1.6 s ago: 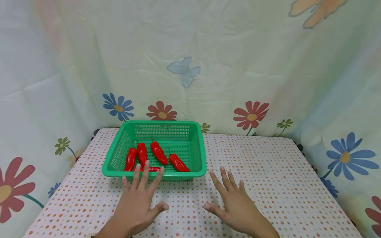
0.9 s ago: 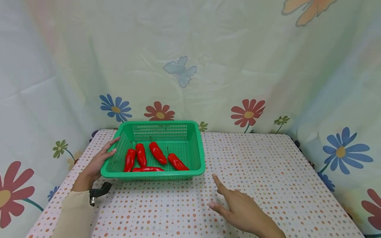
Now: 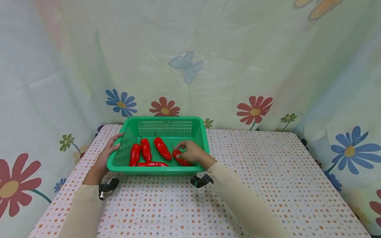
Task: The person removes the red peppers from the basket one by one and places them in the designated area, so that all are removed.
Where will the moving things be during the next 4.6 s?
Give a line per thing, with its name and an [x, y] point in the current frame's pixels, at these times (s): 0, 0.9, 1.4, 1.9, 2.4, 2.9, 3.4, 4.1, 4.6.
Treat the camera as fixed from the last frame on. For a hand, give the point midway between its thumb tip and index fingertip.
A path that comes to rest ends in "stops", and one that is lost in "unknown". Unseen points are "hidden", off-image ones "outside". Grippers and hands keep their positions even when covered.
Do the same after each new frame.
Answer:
red pepper: [180, 158] [180, 153] [187, 132] [216, 120] [218, 138] [218, 142] stops
right hand: [184, 154] [189, 156] [191, 129] [220, 116] [224, 134] [223, 137] [223, 131] [180, 121] [167, 136]

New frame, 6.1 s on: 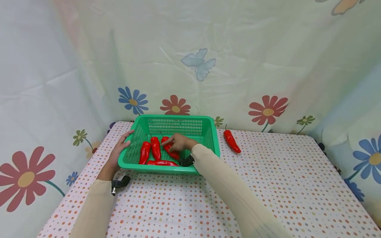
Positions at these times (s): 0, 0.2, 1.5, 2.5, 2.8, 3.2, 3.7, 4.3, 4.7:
red pepper: [170, 148] [169, 145] [240, 122] [251, 140] stops
right hand: [174, 148] [174, 144] [246, 119] [258, 137] [256, 138] [256, 137] [263, 118] [211, 103] unknown

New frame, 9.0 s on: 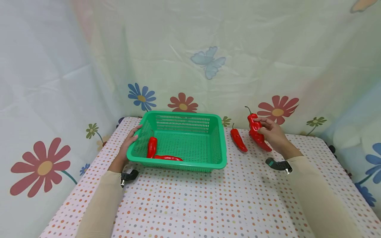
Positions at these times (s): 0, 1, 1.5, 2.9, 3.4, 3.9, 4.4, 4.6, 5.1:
red pepper: [256, 128] [277, 145] stops
red pepper: [167, 158] [167, 158] [167, 158] [167, 158] [163, 157] [162, 157] [163, 153] [164, 149] [168, 147]
right hand: [263, 123] [283, 141] [284, 131] [177, 154] [175, 159] [176, 160] [175, 157] [175, 155] [174, 149]

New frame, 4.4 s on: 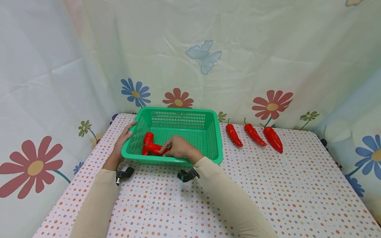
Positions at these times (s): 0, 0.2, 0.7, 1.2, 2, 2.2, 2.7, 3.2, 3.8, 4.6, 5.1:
red pepper: [159, 150] [159, 146] [163, 144] [165, 138] [213, 143] [222, 152] [238, 165] [239, 165] stops
right hand: [170, 154] [171, 152] [170, 146] [171, 137] [220, 145] [229, 154] [243, 165] [243, 163] [243, 163] [243, 165] [243, 158]

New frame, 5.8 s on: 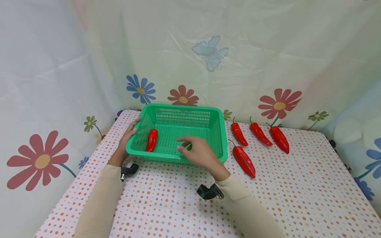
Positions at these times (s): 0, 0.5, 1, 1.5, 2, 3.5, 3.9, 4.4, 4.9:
red pepper: [152, 140] [152, 140] [152, 139] [156, 137] [163, 136] [153, 130] [170, 124] [209, 137] [260, 150]
right hand: [185, 144] [153, 134] [156, 143] [160, 147] [163, 151] [159, 136] [176, 128] [214, 136] [264, 147]

